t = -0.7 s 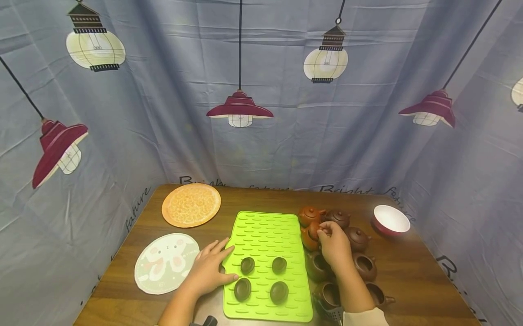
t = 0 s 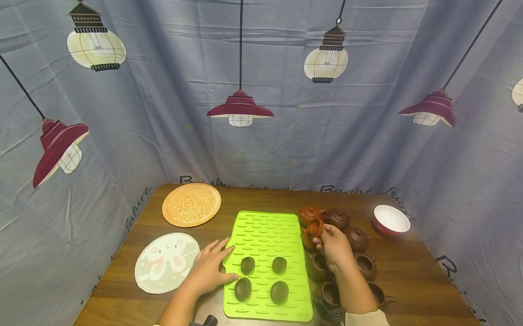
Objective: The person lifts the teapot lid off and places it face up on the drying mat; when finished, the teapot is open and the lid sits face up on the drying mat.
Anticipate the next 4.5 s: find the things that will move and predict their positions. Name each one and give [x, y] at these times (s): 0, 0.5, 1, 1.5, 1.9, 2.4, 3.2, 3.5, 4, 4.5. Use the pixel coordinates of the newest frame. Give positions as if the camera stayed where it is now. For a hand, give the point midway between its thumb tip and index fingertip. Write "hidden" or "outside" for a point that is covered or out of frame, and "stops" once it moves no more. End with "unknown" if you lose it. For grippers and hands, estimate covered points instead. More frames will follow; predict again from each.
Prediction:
orange clay teapot lid: [315, 227] [291, 241] [262, 227] [262, 227] [262, 227] [262, 229] [260, 227] [252, 232] [247, 243] [248, 243]
right hand: [325, 228] [317, 233] [311, 231] [300, 228] [286, 223] [274, 223] [269, 225] [261, 229] [256, 241] [256, 242]

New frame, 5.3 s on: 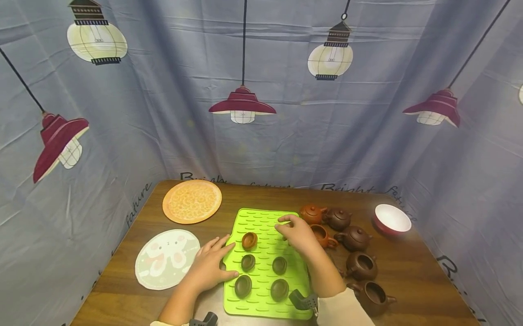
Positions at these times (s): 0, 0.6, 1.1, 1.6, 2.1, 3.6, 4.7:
dark brown teapot lid: [356, 234] [356, 234] [356, 234] [356, 233] [356, 233] [364, 227] [335, 224]
right hand: [281, 224] [324, 219] [363, 224] [367, 231] [365, 232] [375, 230] [338, 227]

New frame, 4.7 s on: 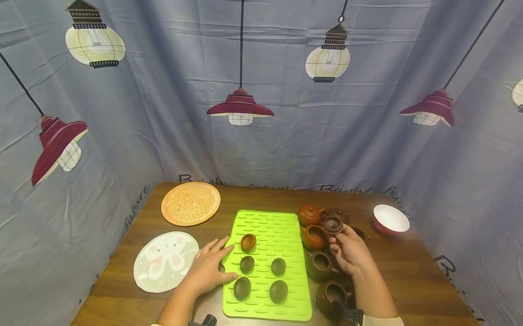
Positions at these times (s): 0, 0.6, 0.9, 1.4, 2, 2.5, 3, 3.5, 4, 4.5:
dark brown teapot lid: [333, 225] [303, 227] [290, 228] [279, 236] [275, 241] stops
right hand: [336, 228] [306, 229] [296, 230] [286, 238] [282, 243] [283, 244] [282, 245] [285, 245] [300, 225] [325, 206]

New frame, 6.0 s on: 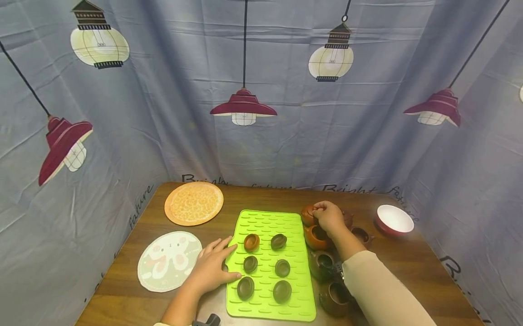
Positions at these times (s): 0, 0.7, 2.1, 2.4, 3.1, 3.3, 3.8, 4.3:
small orange clay teapot lid: [311, 210] [309, 205] [267, 213] [262, 214] [253, 225] stops
right hand: [319, 210] [317, 205] [274, 215] [269, 215] [259, 227] [261, 228] [266, 225] [275, 213]

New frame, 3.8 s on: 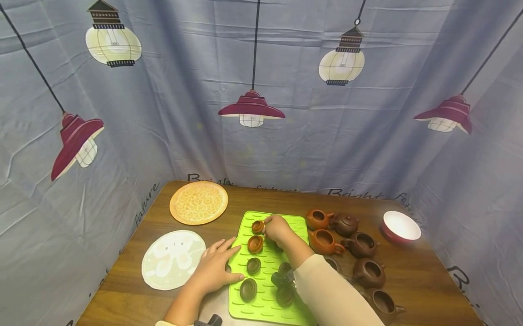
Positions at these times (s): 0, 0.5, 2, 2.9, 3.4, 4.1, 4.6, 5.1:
small dark brown teapot lid: [347, 220] [347, 220] [347, 219] [348, 216] [349, 211] [337, 209] [314, 203] [289, 213]
right hand: [270, 226] [280, 215] [356, 217] [355, 215] [359, 211] [343, 210] [319, 204] [296, 213]

